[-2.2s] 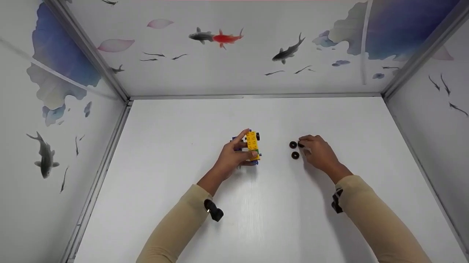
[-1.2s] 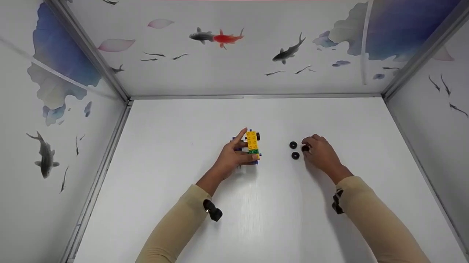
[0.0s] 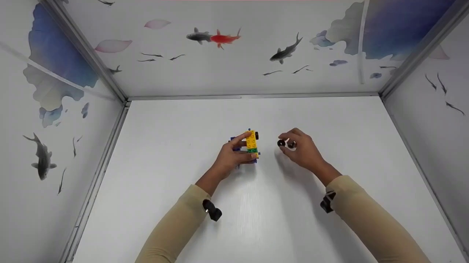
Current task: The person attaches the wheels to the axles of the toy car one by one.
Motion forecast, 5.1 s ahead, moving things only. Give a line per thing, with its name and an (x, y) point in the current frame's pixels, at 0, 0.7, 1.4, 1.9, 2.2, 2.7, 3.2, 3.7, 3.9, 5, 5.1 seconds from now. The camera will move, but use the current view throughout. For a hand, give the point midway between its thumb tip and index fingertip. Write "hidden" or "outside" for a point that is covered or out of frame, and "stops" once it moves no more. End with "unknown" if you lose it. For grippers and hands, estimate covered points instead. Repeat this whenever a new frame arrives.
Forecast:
small black toy wheel: (281, 143) (273, 146) (264, 149) (263, 150) stops
right hand: (282, 144) (273, 147) (265, 152) (264, 153) stops

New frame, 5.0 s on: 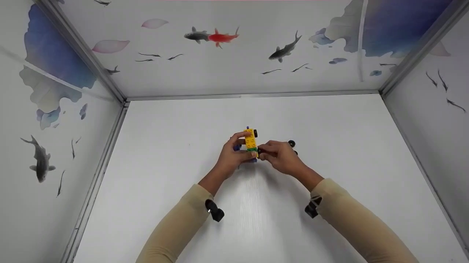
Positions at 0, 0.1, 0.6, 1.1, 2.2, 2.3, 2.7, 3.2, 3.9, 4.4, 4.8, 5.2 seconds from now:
yellow toy block car: (251, 143) (251, 144) (253, 143) (257, 146) (259, 145) (259, 145) (262, 146) (262, 152) (257, 156) (257, 152) (259, 149) (258, 146)
left hand: (257, 145) (258, 145) (253, 139) (256, 141) (252, 140) (251, 139) (247, 136) (245, 132) (249, 131) (258, 133) (264, 142) (263, 142)
right hand: (261, 153) (261, 153) (263, 143) (258, 131) (261, 132) (263, 132) (269, 136) (268, 144) (262, 148) (264, 145) stops

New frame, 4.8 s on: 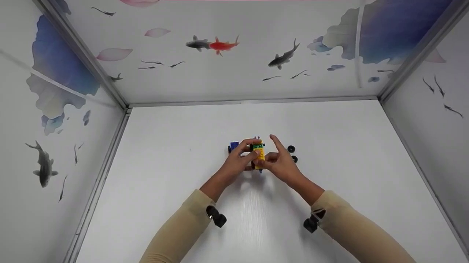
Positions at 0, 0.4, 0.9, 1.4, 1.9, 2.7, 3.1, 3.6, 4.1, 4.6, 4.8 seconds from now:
small black toy wheel: (291, 149) (291, 149) (291, 149) (291, 149) (291, 149) (293, 148) (296, 148) (282, 144) (265, 146) stops
right hand: (267, 148) (266, 149) (273, 154) (291, 149) (297, 149) (298, 151) (299, 151) (283, 146) (267, 149) stops

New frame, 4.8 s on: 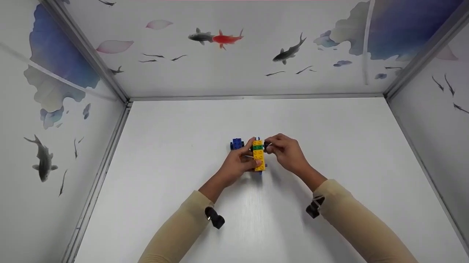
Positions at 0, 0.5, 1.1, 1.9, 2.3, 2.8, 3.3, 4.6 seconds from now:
small black toy wheel: hidden hidden hidden (296, 156) (296, 156) (291, 152) (281, 152) (267, 160)
right hand: (268, 146) (267, 146) (269, 147) (296, 156) (296, 157) (292, 152) (282, 154) (268, 161)

